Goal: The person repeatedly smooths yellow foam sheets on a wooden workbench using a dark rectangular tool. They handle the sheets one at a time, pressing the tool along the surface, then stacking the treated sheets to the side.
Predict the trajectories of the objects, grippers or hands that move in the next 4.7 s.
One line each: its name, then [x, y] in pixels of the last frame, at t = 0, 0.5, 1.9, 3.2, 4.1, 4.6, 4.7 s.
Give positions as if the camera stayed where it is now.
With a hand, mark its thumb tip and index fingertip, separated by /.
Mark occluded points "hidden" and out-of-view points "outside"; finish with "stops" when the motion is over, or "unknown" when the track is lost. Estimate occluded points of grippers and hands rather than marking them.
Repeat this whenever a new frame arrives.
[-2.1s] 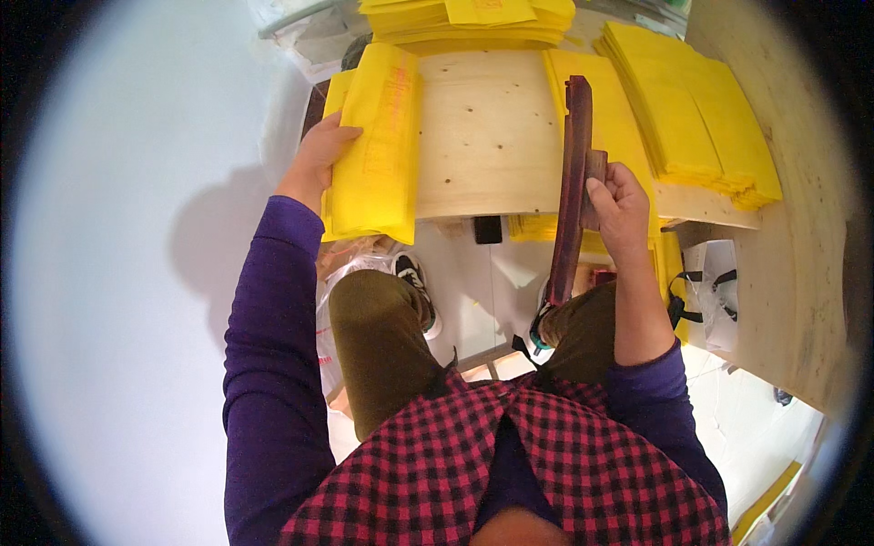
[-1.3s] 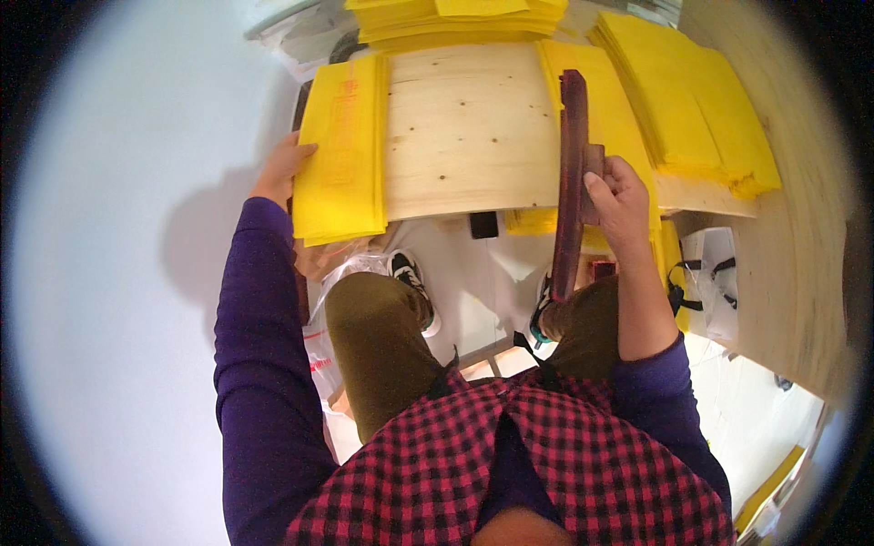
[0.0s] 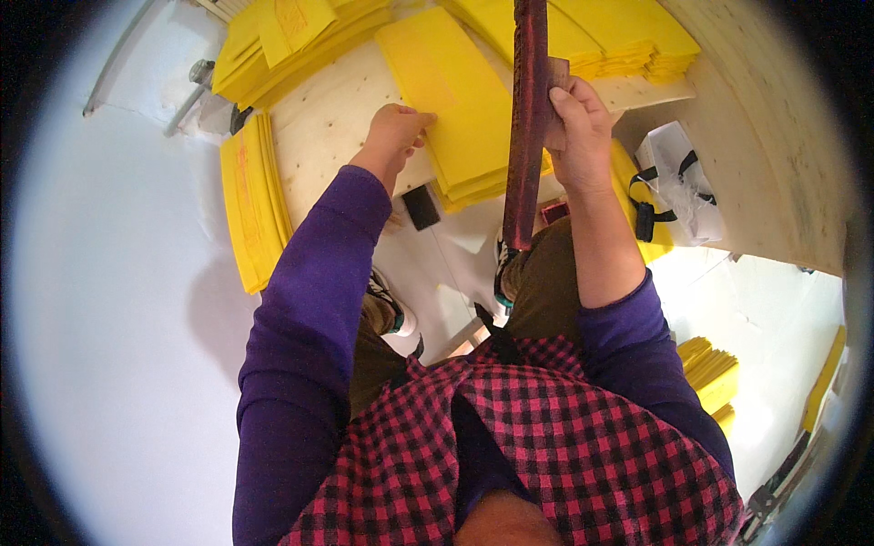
long dark red wooden stamp: [530, 109] [527, 111] [361, 152] [367, 150] [429, 156] [467, 156] [467, 156]
yellow sheet: [451, 93] [432, 102] [342, 174] [335, 175] [342, 170] [327, 166] [307, 174]
left hand: [434, 118]/[425, 121] [404, 113]/[403, 114] [369, 232]/[380, 228] [358, 226]/[374, 221] [342, 192]/[353, 187] [311, 158]/[314, 145] [289, 165]/[293, 149]
right hand: [555, 86]/[553, 92] [548, 86]/[547, 93] [338, 137]/[355, 118] [347, 138]/[362, 124] [434, 139]/[442, 142] [475, 143]/[476, 140] [475, 143]/[477, 140]

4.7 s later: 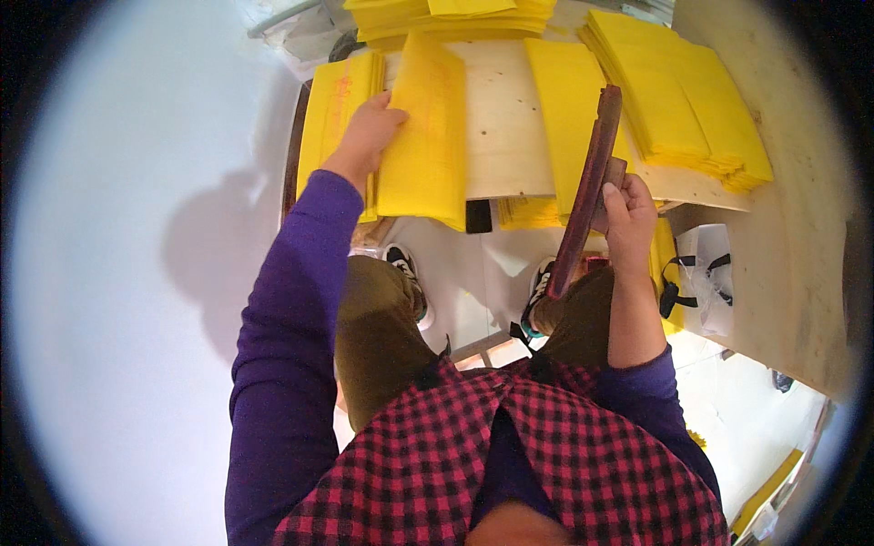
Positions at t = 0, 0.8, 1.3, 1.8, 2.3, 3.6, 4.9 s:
long dark red wooden stamp: [594, 191] [591, 188] [618, 187] [643, 196] [648, 197] [613, 191] [488, 137]
yellow sheet: [426, 132] [334, 140] stops
yellow sheet: [569, 116] [569, 116] [569, 116] [586, 133] [585, 133] [475, 141] [456, 147]
left hand: [407, 115]/[413, 102] [305, 140]/[313, 127] [376, 115]/[374, 103] [557, 141]/[549, 148] [559, 145]/[548, 142] [437, 160]/[434, 155] [457, 213]/[470, 216]
right hand: [607, 184]/[607, 181] [603, 187]/[601, 179] [637, 184]/[632, 179] [663, 191]/[659, 186] [668, 193]/[664, 190] [630, 186]/[627, 182] [474, 117]/[492, 107]

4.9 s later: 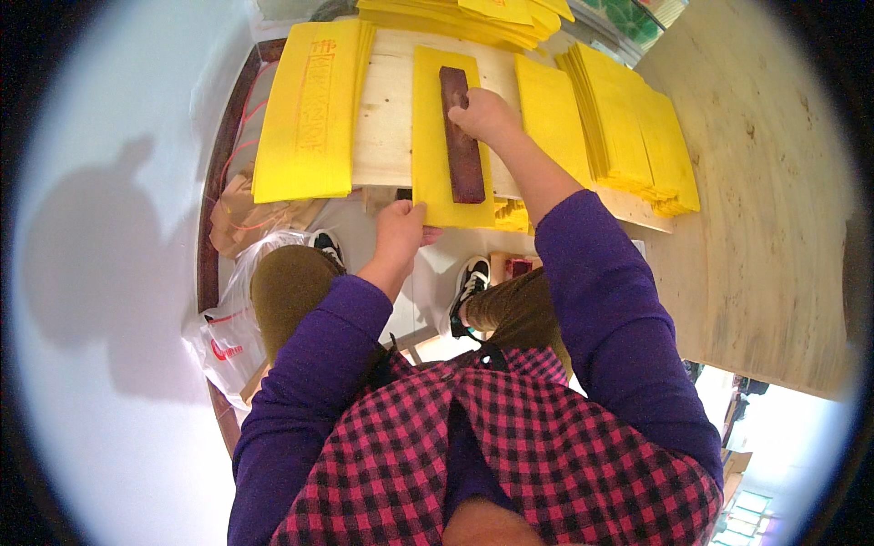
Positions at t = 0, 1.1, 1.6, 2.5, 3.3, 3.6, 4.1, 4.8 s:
long dark red wooden stamp: [462, 134] [497, 125] [554, 185] [553, 184] [610, 193] [614, 197] [616, 197] [585, 190]
yellow sheet: [444, 136] [451, 137] [456, 135] [310, 106] stops
yellow sheet: [553, 120] [553, 120] [553, 120] [553, 120] [553, 120] [564, 149] [558, 147] [475, 148]
left hand: [422, 202]/[432, 207] [423, 191]/[430, 193] [435, 124]/[437, 127] [284, 98]/[295, 89] [465, 113]/[461, 109] [529, 148]/[519, 149] [528, 142]/[524, 141] [422, 164]/[422, 165]
right hand: [457, 112]/[471, 106] [510, 109]/[515, 113] [569, 180]/[567, 177] [568, 180]/[565, 174] [630, 192]/[623, 189] [631, 196]/[626, 194] [632, 197]/[628, 199] [605, 182]/[601, 179]

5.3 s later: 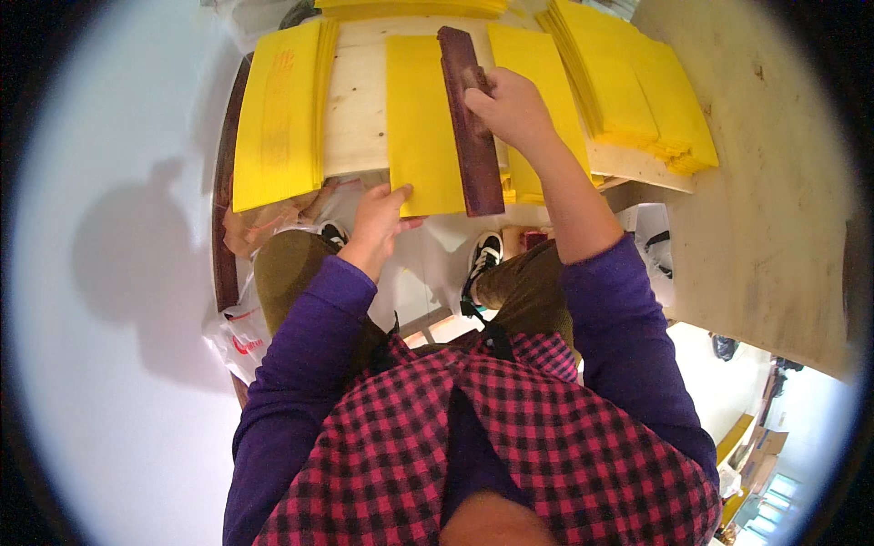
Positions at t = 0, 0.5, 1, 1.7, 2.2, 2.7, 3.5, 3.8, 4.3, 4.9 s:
long dark red wooden stamp: [471, 119] [443, 117] [441, 122] [439, 122] [543, 132] [554, 151] [548, 151] [557, 149] [601, 157] [619, 165]
yellow sheet: [429, 126] [426, 122] [430, 122] [430, 124] [431, 121] [430, 120] [277, 111] [272, 114] [287, 82] [287, 82]
yellow sheet: [539, 82] [539, 82] [539, 82] [539, 82] [539, 82] [539, 82] [539, 82] [539, 82] [539, 82] [550, 114]
left hand: [409, 186]/[418, 188] [416, 189]/[425, 191] [417, 189]/[425, 191] [410, 176]/[423, 181] [400, 164]/[410, 168] [410, 91]/[413, 94] [257, 86]/[269, 78] [249, 92]/[256, 87] [271, 47]/[268, 34] [508, 94]/[501, 97]
right hand: [472, 96]/[483, 93] [435, 96]/[453, 88] [431, 101]/[447, 96] [432, 97]/[447, 95] [560, 113]/[557, 120] [573, 146]/[571, 142] [565, 148]/[563, 142] [572, 146]/[571, 139] [625, 153]/[619, 150] [645, 163]/[637, 158]

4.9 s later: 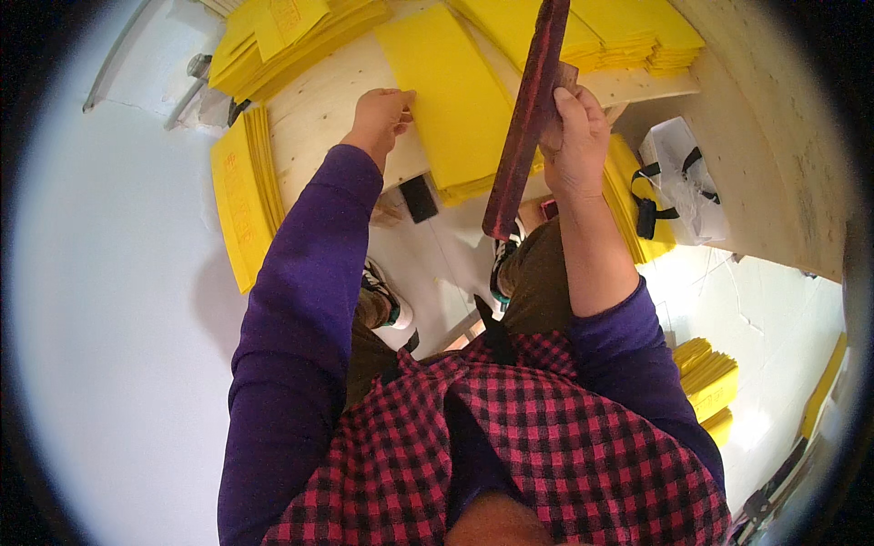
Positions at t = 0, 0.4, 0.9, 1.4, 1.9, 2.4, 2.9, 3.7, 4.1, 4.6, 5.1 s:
long dark red wooden stamp: [531, 109] [554, 113] [704, 150] [595, 250] [564, 247] [564, 248] [563, 246] [565, 250] [618, 251] [675, 193] [394, 108]
yellow sheet: [447, 93] [443, 94] [356, 149] stops
left hand: [413, 91]/[412, 96] [411, 87]/[413, 90] [322, 148]/[326, 148] [305, 155]/[315, 155] [300, 164]/[306, 163] [297, 166]/[304, 166] [297, 166]/[301, 166] [297, 165]/[308, 163] [284, 188]/[292, 181] [320, 225]/[323, 221] [357, 214]/[369, 213]
right hand: [563, 88]/[553, 88] [596, 87]/[588, 92] [735, 154]/[719, 147] [597, 248]/[605, 242] [569, 247]/[570, 250] [564, 252]/[567, 254] [568, 251]/[569, 254] [571, 249]/[575, 248] [628, 251]/[622, 247] [701, 189]/[684, 186] [380, 77]/[411, 83]

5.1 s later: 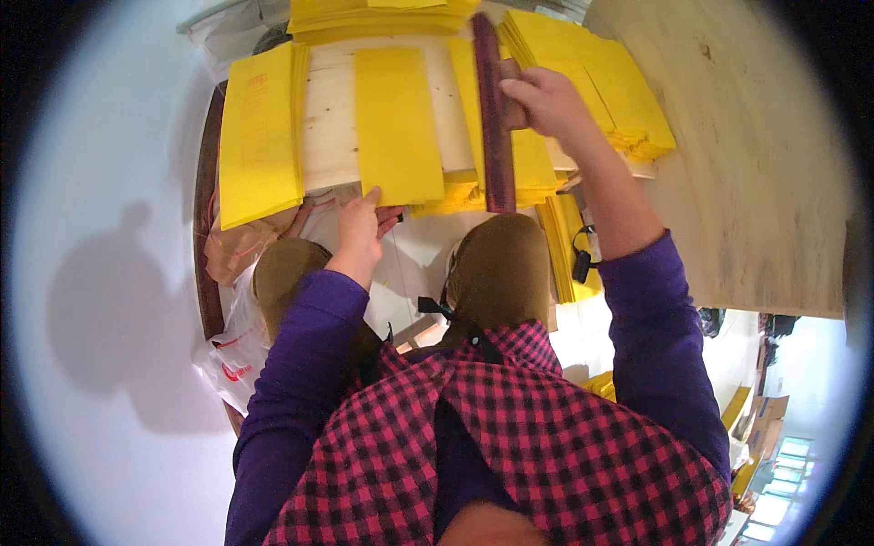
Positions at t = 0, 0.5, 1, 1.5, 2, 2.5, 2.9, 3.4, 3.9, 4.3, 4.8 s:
long dark red wooden stamp: [494, 109] [413, 115] [403, 122] [404, 121] [476, 122] [498, 139] [508, 139] [500, 138] [525, 136] [554, 144] [575, 152]
yellow sheet: [397, 126] [389, 128] [385, 130] [386, 128] [393, 128] [402, 125] [348, 106] [261, 126] stops
left hand: [376, 187]/[383, 191] [381, 194]/[391, 198] [381, 196]/[392, 199] [379, 193]/[390, 194] [370, 179]/[379, 181] [377, 109]/[380, 111] [318, 84]/[318, 74] [226, 122]/[235, 112] [222, 100]/[209, 93] [433, 112]/[429, 114] [472, 116]/[466, 122]
right hand: [507, 83]/[513, 98] [406, 96]/[422, 91] [396, 102]/[409, 97] [397, 98]/[411, 96] [493, 99]/[488, 108] [516, 124]/[512, 128] [526, 125]/[521, 128] [519, 124]/[512, 126] [547, 125]/[542, 129] [580, 133]/[576, 140] [601, 142]/[595, 145]

